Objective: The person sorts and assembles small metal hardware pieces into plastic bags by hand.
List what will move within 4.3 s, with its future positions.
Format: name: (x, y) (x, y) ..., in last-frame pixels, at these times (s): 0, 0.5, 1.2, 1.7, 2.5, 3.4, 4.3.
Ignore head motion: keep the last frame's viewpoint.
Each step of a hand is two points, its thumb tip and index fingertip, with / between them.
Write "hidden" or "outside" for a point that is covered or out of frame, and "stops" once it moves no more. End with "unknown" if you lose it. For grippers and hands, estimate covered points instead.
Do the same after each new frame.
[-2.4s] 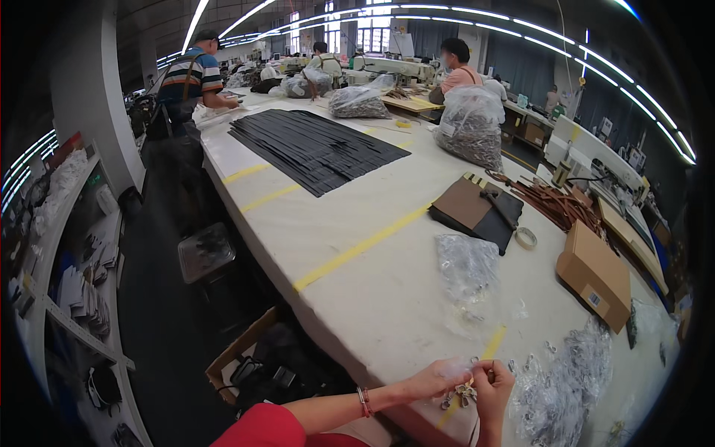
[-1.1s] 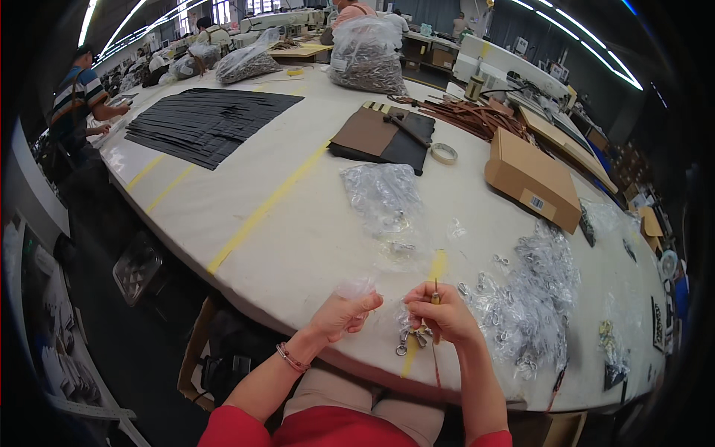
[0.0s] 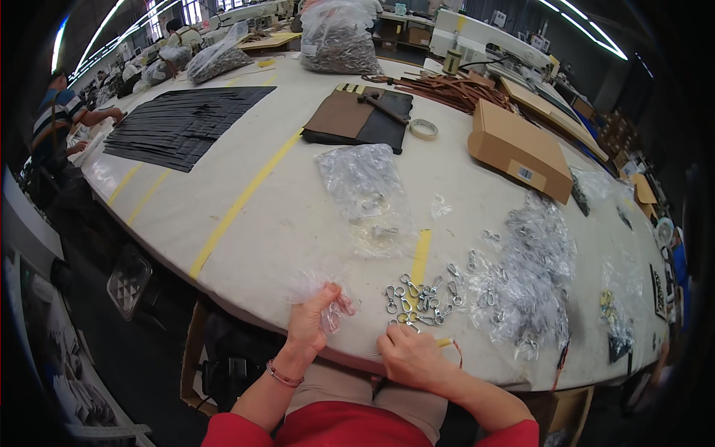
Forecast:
bunch of small clear plastic bags: (322, 302) (332, 307) (349, 315) (349, 314) (359, 320) (360, 324) (350, 272)
wooden-handled awl with red cord: (438, 343) (438, 334) (423, 328) (424, 323) (418, 313) (417, 321) (418, 309)
silver snap hook: (394, 327) (395, 331) (389, 316) (390, 309) (386, 318) (389, 313) (364, 232)
left hand: (334, 286)/(335, 285) (340, 287)/(347, 291) (370, 303)/(372, 301) (367, 306)/(374, 303) (379, 321)/(385, 318) (372, 318)/(383, 309) (355, 255)/(359, 242)
right hand: (393, 354)/(392, 348) (407, 342)/(413, 325) (405, 324)/(412, 308) (398, 317)/(399, 314) (392, 312)/(391, 308) (397, 319)/(386, 303) (407, 304)/(410, 281)

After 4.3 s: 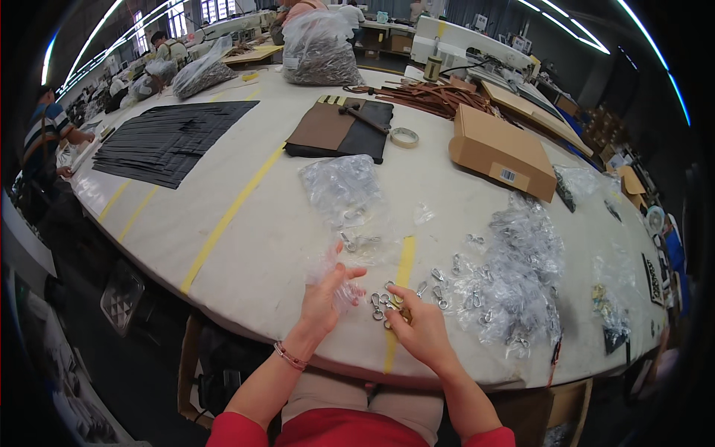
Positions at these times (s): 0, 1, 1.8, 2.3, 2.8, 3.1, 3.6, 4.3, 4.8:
bunch of small clear plastic bags: (335, 282) (354, 319) (315, 309) (331, 314) (342, 317) (337, 315) (333, 325) (334, 326) (341, 320)
wooden-handled awl with red cord: (404, 314) (395, 292) (418, 320) (407, 336) (399, 331) (399, 327) (402, 333) (419, 332) (431, 332)
silver snap hook: hidden (396, 330) (378, 297) (369, 326) (365, 315) (367, 314) (358, 322) (362, 323) (367, 316)
left hand: (340, 265)/(343, 252) (371, 319)/(371, 318) (322, 301)/(321, 301) (335, 304)/(341, 307) (354, 313)/(357, 312) (353, 313)/(352, 309) (354, 324)/(359, 316) (364, 333)/(359, 331) (363, 319)/(368, 320)
right hand: (394, 310)/(396, 287) (371, 291)/(376, 291) (379, 321)/(376, 311) (384, 336)/(394, 317) (381, 323)/(389, 309) (379, 326)/(376, 312) (390, 311)/(378, 315) (371, 329)/(354, 316) (377, 324)/(369, 305)

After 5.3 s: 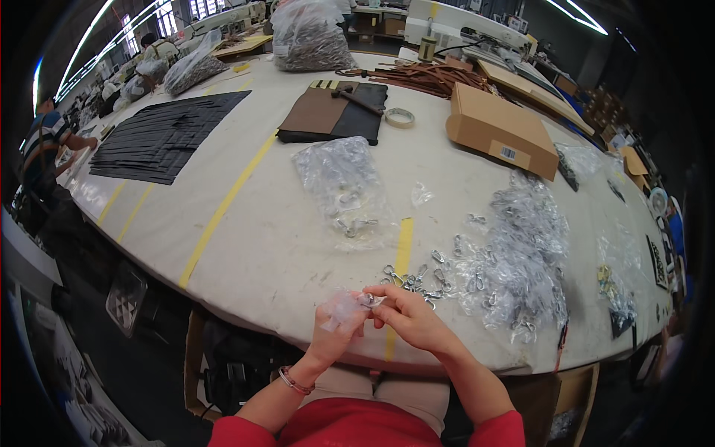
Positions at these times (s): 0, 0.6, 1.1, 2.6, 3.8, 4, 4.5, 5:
bunch of small clear plastic bags: (340, 311) (330, 273) (355, 308) (319, 303) (335, 302) stops
wooden-handled awl with red cord: (421, 306) (409, 293) (397, 293) (395, 316) (409, 324) stops
silver snap hook: (368, 301) (347, 231) hidden hidden hidden hidden hidden hidden
silver snap hook: hidden hidden hidden (389, 286) (378, 309) (377, 304) (373, 311) (375, 311)
left hand: (362, 308)/(366, 301) (344, 255)/(343, 240) (375, 306)/(380, 310) (341, 293)/(343, 290) (354, 297)/(354, 295) (358, 302)/(353, 296) (357, 304)/(350, 298) (357, 308)/(349, 300)
right hand: (379, 309)/(366, 295) (401, 291)/(403, 264) (371, 301)/(370, 270) (391, 318)/(392, 308) (391, 319)/(396, 313) (392, 312)/(397, 308) (387, 318)/(393, 315) (389, 318)/(394, 313)

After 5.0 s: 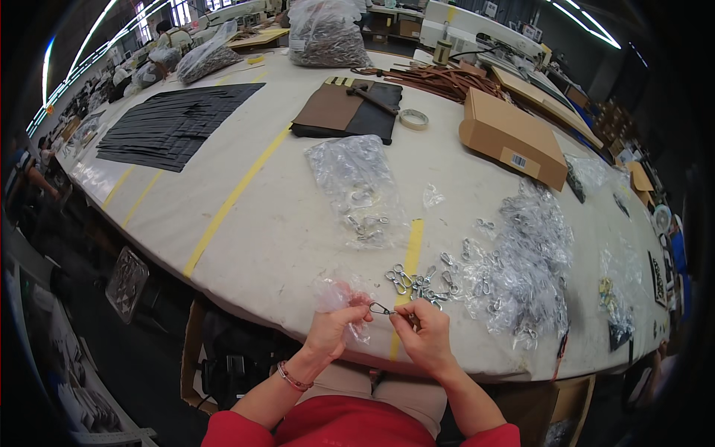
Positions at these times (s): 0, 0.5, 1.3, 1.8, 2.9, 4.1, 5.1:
bunch of small clear plastic bags: (343, 303) (354, 303) (347, 297) (346, 305) (347, 306) (341, 306) (344, 325)
wooden-handled awl with red cord: (413, 323) (429, 318) (431, 319) (419, 329) (418, 318) hidden (417, 310)
silver snap hook: (381, 310) (389, 316) (391, 315) (383, 316) (382, 308) (364, 306) (376, 314)
left hand: (363, 306)/(355, 298) (371, 300)/(369, 296) (353, 284)/(360, 285) (361, 293)/(365, 291) (365, 298)/(368, 296) (360, 302)/(362, 300) (360, 306)/(374, 304)
right hand: (394, 318)/(400, 312) (401, 319)/(404, 315) (406, 323)/(410, 320) (396, 323)/(402, 322) (395, 315)/(400, 315) (389, 310)/(382, 311) (394, 312)/(380, 290)

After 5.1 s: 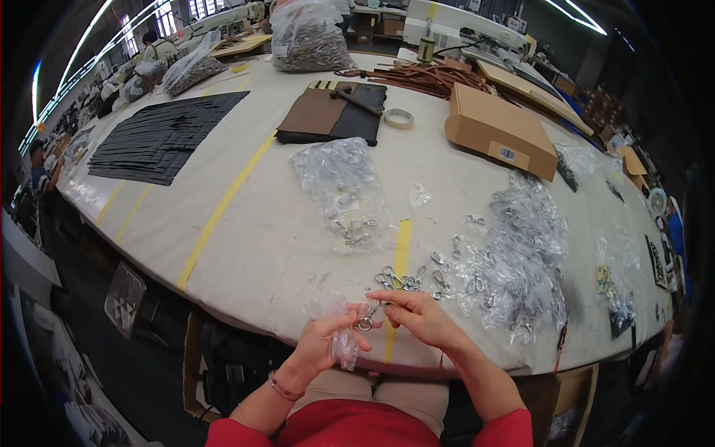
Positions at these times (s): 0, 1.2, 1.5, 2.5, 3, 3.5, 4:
bunch of small clear plastic bags: (337, 330) (338, 324) (347, 323) (339, 277) (365, 311) (332, 299) (317, 300)
wooden-handled awl with red cord: (410, 312) (413, 300) (400, 306) (414, 302) (410, 289) (426, 276) hidden
silver snap hook: (369, 317) (366, 313) (371, 320) (354, 232) hidden hidden hidden
left hand: (352, 310)/(367, 307) (352, 317)/(361, 332) (360, 318)/(370, 334) (354, 258)/(367, 254) (387, 318)/(383, 323) (361, 295)/(366, 295) (335, 290)/(336, 293)
right hand: (387, 314)/(372, 293) (389, 315)/(382, 290) (375, 319)/(368, 304) (391, 301)/(384, 284) (386, 291)/(384, 277) (403, 280)/(405, 282) (405, 308)/(406, 298)

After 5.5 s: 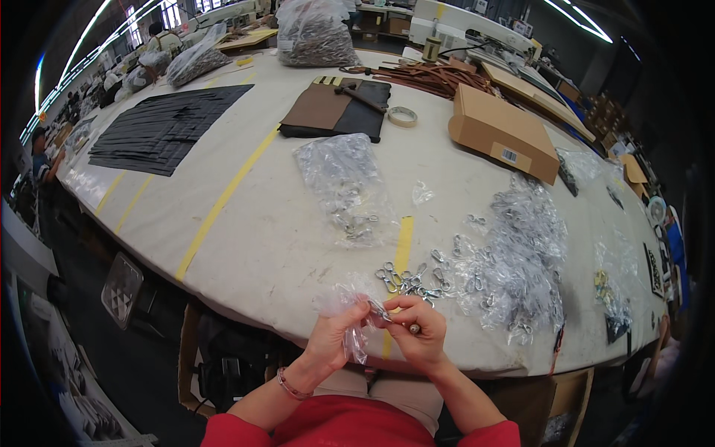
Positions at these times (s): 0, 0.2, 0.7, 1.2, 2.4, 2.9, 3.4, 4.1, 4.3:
bunch of small clear plastic bags: (346, 313) (353, 314) (348, 323) (345, 331) (341, 313) (340, 307) (348, 293) (343, 292) (340, 291)
wooden-handled awl with red cord: (414, 329) (410, 331) (405, 307) (413, 315) hidden (397, 305) (412, 298) (392, 312) (390, 304)
silver snap hook: (380, 312) (377, 308) (375, 316) (369, 331) (366, 309) (361, 289) hidden hidden hidden
left hand: (361, 302)/(368, 301) (362, 309)/(373, 308) (367, 313)/(374, 308) (361, 329)/(367, 327) (358, 312)/(361, 315) (355, 288)/(360, 286) (365, 288)/(372, 288) (352, 282)/(363, 280) (347, 276)/(358, 272)
right hand: (387, 325)/(393, 318) (385, 321)/(392, 316) (376, 307)/(376, 299) (399, 296)/(377, 293) (381, 320)/(368, 296) (387, 307)/(382, 284) (387, 300)/(391, 282) (374, 308)/(382, 309) (371, 302)/(376, 305)

